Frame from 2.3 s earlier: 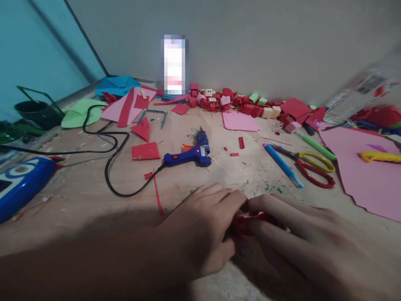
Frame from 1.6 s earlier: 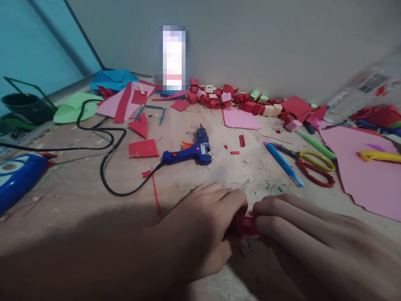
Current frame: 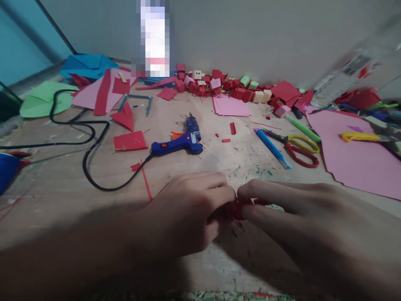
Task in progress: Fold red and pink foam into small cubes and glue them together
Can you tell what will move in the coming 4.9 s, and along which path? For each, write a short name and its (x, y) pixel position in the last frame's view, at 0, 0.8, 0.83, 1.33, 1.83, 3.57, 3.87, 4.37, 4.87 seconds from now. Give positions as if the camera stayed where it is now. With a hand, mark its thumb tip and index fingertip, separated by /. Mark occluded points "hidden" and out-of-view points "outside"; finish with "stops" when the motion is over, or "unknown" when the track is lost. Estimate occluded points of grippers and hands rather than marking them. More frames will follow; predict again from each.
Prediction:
left hand: (221, 212)/(226, 214) (225, 218)/(221, 224) (226, 218)/(221, 223) (221, 221)/(210, 229) (223, 218)/(216, 221) (234, 232)/(222, 218) (233, 225)/(222, 212) (232, 222)/(225, 210) (233, 225)/(225, 207)

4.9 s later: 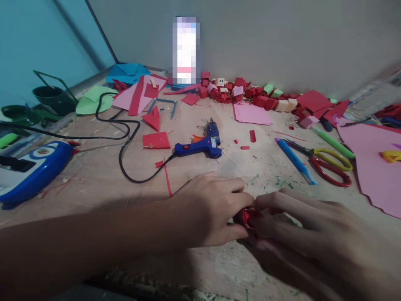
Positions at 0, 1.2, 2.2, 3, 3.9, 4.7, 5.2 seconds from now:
small red foam cube: (248, 217) (258, 202) (245, 192) (244, 190) (246, 192) (244, 187) (245, 188)
pink foam cube sleeve: (244, 219) (262, 199) (255, 194) (252, 191) (254, 192) (254, 188) (257, 189)
left hand: (248, 233)/(240, 214) (243, 203)/(274, 193) (244, 196)/(251, 197) (236, 196)/(244, 196) (243, 196)/(250, 195) (245, 195)/(242, 191) (249, 196)/(245, 188)
right hand: (261, 234)/(259, 245) (270, 221)/(244, 197) (249, 204)/(240, 197) (245, 202)/(237, 195) (245, 204)/(235, 198) (246, 201)/(241, 195) (251, 201)/(244, 192)

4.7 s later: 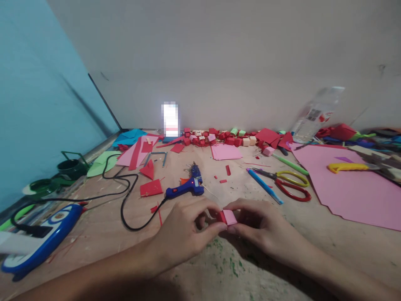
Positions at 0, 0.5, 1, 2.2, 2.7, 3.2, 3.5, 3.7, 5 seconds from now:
small red foam cube: (222, 217) (222, 218) (225, 222) (226, 223) (225, 226) (225, 226) (227, 223) (231, 215) (241, 204)
pink foam cube sleeve: (229, 217) (231, 217) (231, 221) (232, 222) (230, 225) (231, 223) (229, 217) (228, 210) (236, 202)
left hand: (223, 225)/(221, 221) (225, 225)/(222, 219) (226, 222)/(226, 222) (226, 226)/(225, 226) (226, 225)/(223, 226) (227, 225)/(224, 226) (226, 223)/(225, 221) (223, 218)/(226, 218) (220, 216)/(221, 226)
right hand: (225, 230)/(222, 226) (227, 229)/(224, 222) (227, 231)/(219, 224) (225, 231)/(216, 228) (226, 233)/(215, 228) (226, 231)/(213, 223) (223, 228)/(218, 210) (229, 210)/(223, 199) (236, 204)/(232, 193)

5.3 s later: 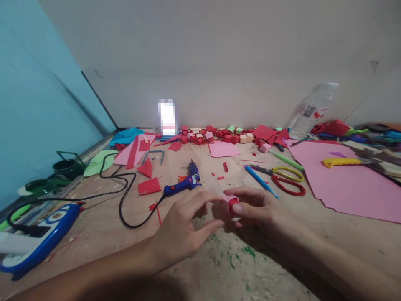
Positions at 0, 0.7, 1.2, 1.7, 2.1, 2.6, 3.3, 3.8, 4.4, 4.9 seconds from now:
small red foam cube: (234, 206) (226, 220) (227, 222) (229, 225) (230, 226) (228, 225) (230, 226) (228, 223) (229, 222) (231, 226)
pink foam cube sleeve: (229, 204) (223, 219) (223, 221) (225, 226) (226, 227) (225, 225) (225, 226) (224, 221) (226, 220) (228, 225)
left hand: (220, 220)/(224, 205) (218, 225)/(226, 215) (221, 222)/(227, 217) (223, 225)/(234, 219) (224, 226)/(232, 218) (224, 225)/(231, 219) (222, 224)/(230, 217) (223, 222)/(227, 214) (222, 223)/(229, 217) (224, 226)/(233, 219)
right hand: (229, 204)/(225, 196) (223, 217)/(217, 210) (222, 223)/(215, 212) (225, 227)/(217, 208) (224, 231)/(216, 207) (224, 225)/(216, 205) (222, 225)/(221, 228) (217, 224)/(224, 229) (219, 225)/(225, 229) (220, 226)/(228, 231)

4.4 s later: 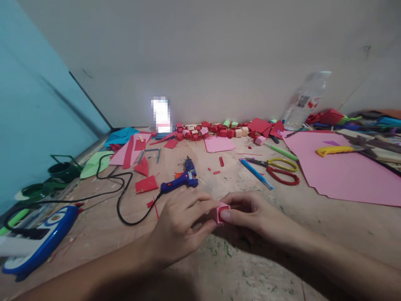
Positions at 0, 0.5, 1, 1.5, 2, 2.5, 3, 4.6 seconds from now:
small red foam cube: (223, 214) (225, 217) (225, 217) (224, 213) (224, 215) (223, 213) (220, 206) (226, 204)
pink foam cube sleeve: (221, 212) (222, 216) (222, 215) (221, 211) (221, 214) (220, 212) (213, 206) (213, 203)
left hand: (217, 215)/(222, 209) (219, 218)/(226, 210) (217, 218)/(225, 210) (217, 216)/(225, 210) (219, 218)/(226, 211) (217, 216)/(223, 210) (215, 213)/(219, 205) (214, 211)/(220, 199)
right hand: (213, 217)/(220, 221) (213, 218)/(223, 223) (215, 225)/(223, 225) (212, 219)/(221, 221) (211, 220)/(222, 224) (214, 216)/(218, 213) (223, 212)/(218, 211) (231, 211)/(229, 209)

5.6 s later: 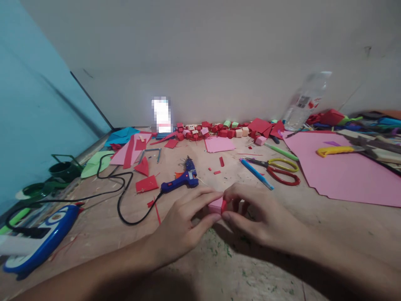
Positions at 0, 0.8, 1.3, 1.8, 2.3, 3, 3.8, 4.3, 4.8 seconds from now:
small red foam cube: (224, 206) (224, 212) (225, 215) (226, 215) (227, 217) (227, 220) (224, 226) (226, 224) (227, 216)
pink foam cube sleeve: (216, 206) (222, 207) (223, 210) (224, 211) (225, 213) (224, 215) (221, 224) (223, 223) (223, 216)
left hand: (217, 215)/(227, 200) (222, 221)/(231, 201) (222, 224)/(231, 207) (223, 227)/(231, 209) (224, 230)/(232, 212) (227, 241)/(232, 208) (228, 233)/(220, 223) (225, 227)/(228, 222) (233, 248)/(230, 212)
right hand: (226, 214)/(226, 214) (218, 217)/(219, 213) (217, 216)/(219, 216) (215, 216)/(219, 217) (216, 220)/(221, 221) (218, 222)/(220, 220) (216, 228)/(218, 223) (219, 226)/(218, 220) (219, 214)/(217, 209)

